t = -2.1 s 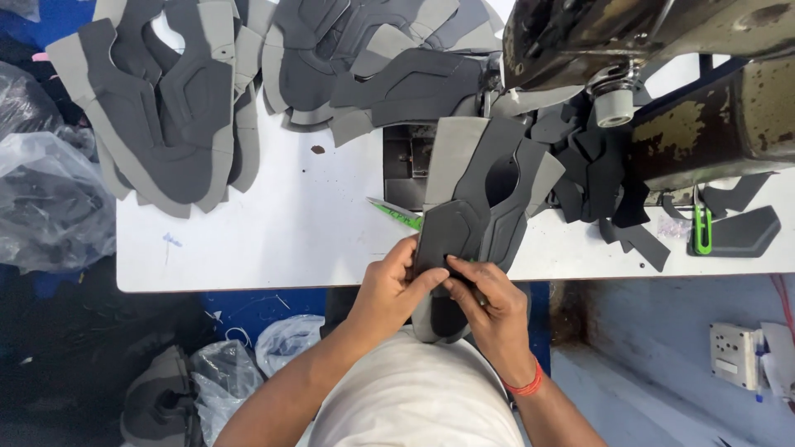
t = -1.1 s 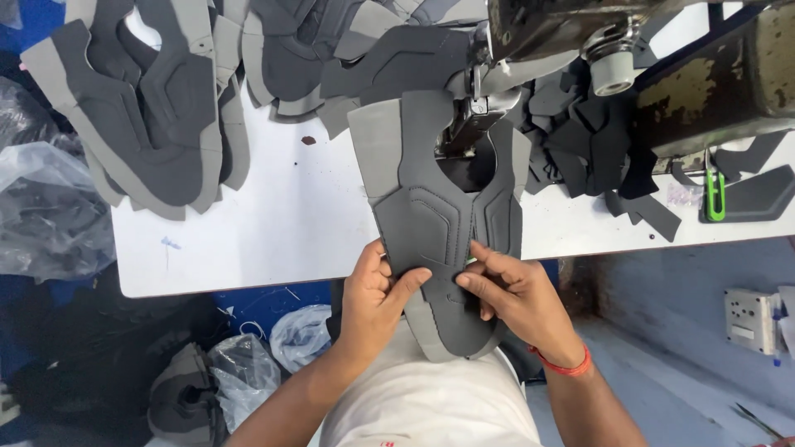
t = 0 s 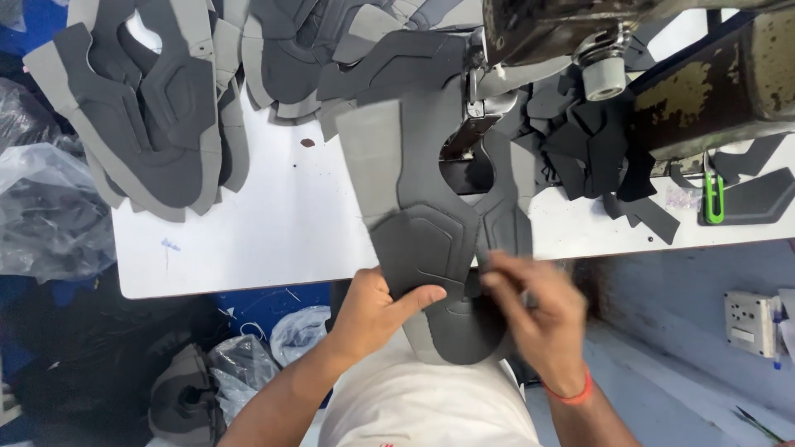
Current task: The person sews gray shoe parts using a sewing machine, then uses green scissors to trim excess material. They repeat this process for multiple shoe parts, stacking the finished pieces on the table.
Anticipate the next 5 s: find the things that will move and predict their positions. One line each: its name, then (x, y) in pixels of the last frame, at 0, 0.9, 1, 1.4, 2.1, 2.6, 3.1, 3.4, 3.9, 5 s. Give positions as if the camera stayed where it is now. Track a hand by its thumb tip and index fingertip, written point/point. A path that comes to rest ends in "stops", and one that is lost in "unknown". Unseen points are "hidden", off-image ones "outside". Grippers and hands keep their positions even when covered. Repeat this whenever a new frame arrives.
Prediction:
gray shoe upper: (447, 223) (490, 218) (488, 217) (488, 217) (485, 216) (460, 213) (460, 219) (465, 222) (467, 220) (484, 207)
left hand: (437, 292)/(436, 280) (446, 264)/(440, 253) (444, 266)/(440, 254) (445, 264)/(439, 252) (450, 267)/(447, 255) (452, 272)/(450, 256) (464, 284)/(464, 266) (466, 286)/(462, 264) (438, 225)/(437, 217) (461, 204)/(462, 207)
right hand: (490, 280)/(501, 246) (530, 265)/(542, 237) (531, 263)/(543, 235) (531, 262)/(543, 235) (533, 260)/(548, 228) (525, 247)/(530, 221) (488, 276)/(489, 252) (493, 277)/(496, 257) (490, 275)/(493, 253) (514, 279)/(521, 258)

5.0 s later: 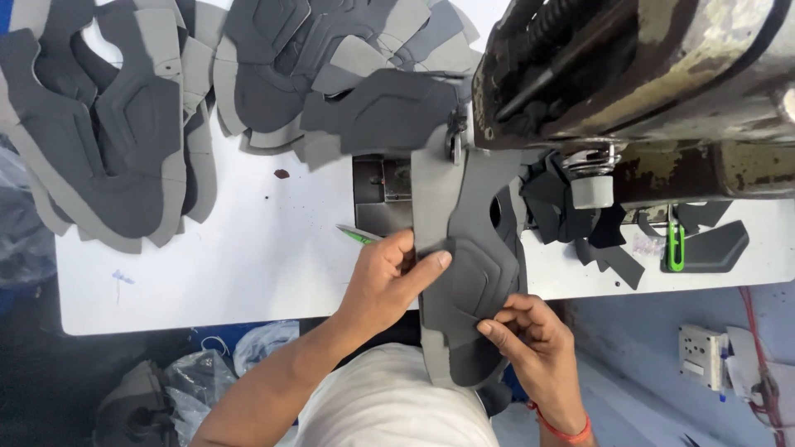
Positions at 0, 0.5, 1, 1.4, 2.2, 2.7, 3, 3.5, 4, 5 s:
gray shoe upper: (466, 255) (471, 231) (468, 209) (466, 200) (463, 170) (461, 147) (455, 150) (453, 163) (447, 168) (425, 168)
left hand: (443, 260)/(444, 260) (451, 209)/(443, 221) (447, 165)/(450, 174) (451, 204)/(425, 165) (441, 194)/(414, 140) (441, 174)/(421, 129) (433, 176)/(412, 117) (433, 162)/(441, 103) (444, 178)/(443, 116) (432, 168)/(469, 99)
right hand: (491, 325)/(499, 303) (498, 288)/(506, 263) (489, 260)/(501, 236) (488, 250)/(504, 211) (492, 212)/(508, 176) (484, 192)/(491, 203) (478, 192)/(503, 167) (472, 194)/(494, 176) (462, 188)/(482, 173) (498, 165)/(499, 171)

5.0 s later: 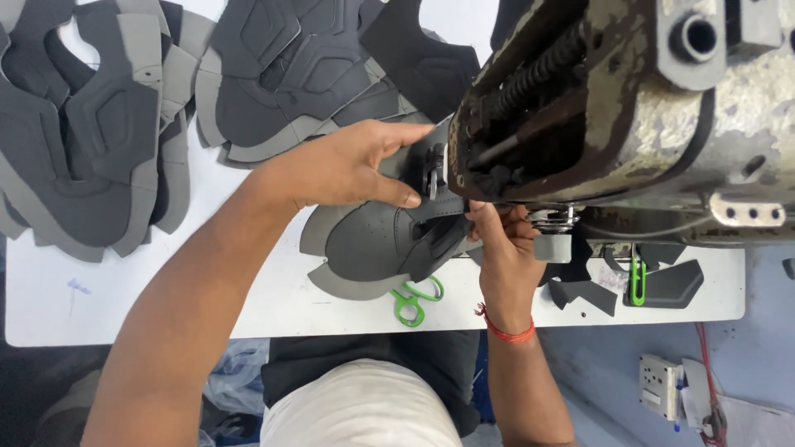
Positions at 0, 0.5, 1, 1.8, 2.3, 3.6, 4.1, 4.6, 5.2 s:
gray shoe upper: (410, 205) (404, 201) (427, 199) (427, 168) (423, 157) (400, 168) stops
gray shoe upper: (416, 60) (416, 60) (416, 60) hidden hidden outside outside (136, 108) (85, 108)
green scissors: (407, 293) (407, 293) (407, 293) (407, 293) (407, 293) (387, 285) (390, 287) (329, 385) (231, 368)
left hand: (417, 209)/(456, 142) (416, 184)/(443, 124) (426, 179)/(442, 131) (416, 196)/(401, 157) (419, 193)/(400, 162) outside (264, 23)/outside (166, 174)/(61, 132) (163, 166)/(7, 153)
right hand: (482, 204)/(483, 209) (460, 295)/(448, 301) (467, 258)/(439, 248) (512, 215)/(520, 210) (519, 191)/(530, 177) (411, 324)/(422, 308) (412, 326)/(426, 314) (400, 440)/(376, 413) (365, 402)/(297, 404)

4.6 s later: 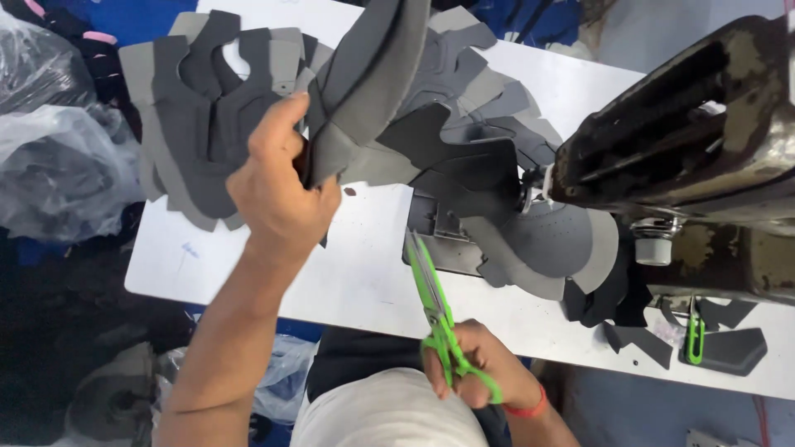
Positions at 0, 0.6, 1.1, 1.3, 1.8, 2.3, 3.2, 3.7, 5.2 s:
gray shoe upper: (484, 192) (484, 192) (484, 192) (484, 192) (484, 192) (516, 194) (504, 184) (499, 174) (445, 191)
gray shoe upper: (366, 87) (349, 80) (342, 80) (338, 85) (380, 67) stops
green scissors: (440, 323) (388, 281) (389, 262) (381, 259) (433, 270) (446, 271) stops
gray shoe upper: (209, 124) (209, 124) (209, 124) (209, 124) (209, 124) (209, 124) (209, 124) (209, 124) (192, 131)
left hand: (325, 146)/(298, 98) (335, 138)/(271, 105) (344, 137)/(277, 103) (346, 149)/(281, 98) (372, 116)/(335, 112) (497, 182)/(494, 176) (501, 213)/(500, 210) (504, 203)/(505, 205) (189, 140)/(136, 139)
right hand: (474, 396)/(440, 383) (466, 344)/(383, 354) (466, 332)/(379, 341) (397, 324)/(376, 335) (429, 303)/(464, 303) (508, 294)/(559, 249) (555, 249)/(573, 218) (565, 230)/(572, 219) (540, 289)/(538, 283)

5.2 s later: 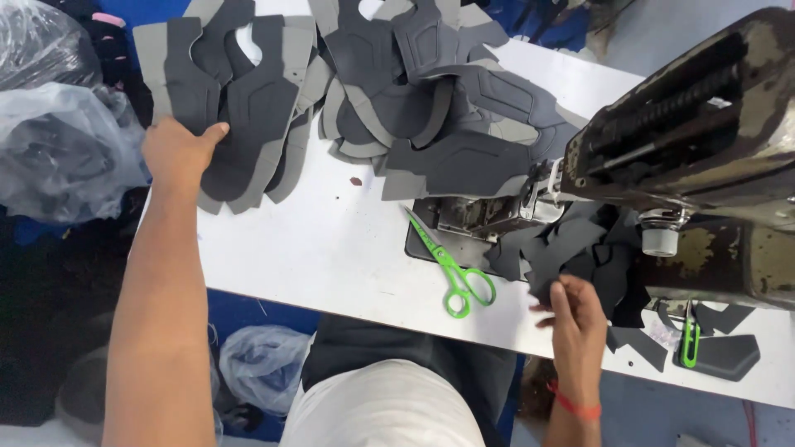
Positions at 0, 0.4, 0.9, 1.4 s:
gray shoe upper: (224, 112) (236, 108) (237, 111) (241, 141)
small black fabric strip: (547, 263) (488, 293) (432, 323) (412, 330)
left hand: (220, 121)/(171, 117) (234, 127)/(165, 121) (226, 139)/(150, 125) (229, 178)/(203, 133)
right hand: (553, 285)/(551, 279) (510, 336)/(500, 321) (457, 356)/(443, 344) (431, 362)/(417, 352)

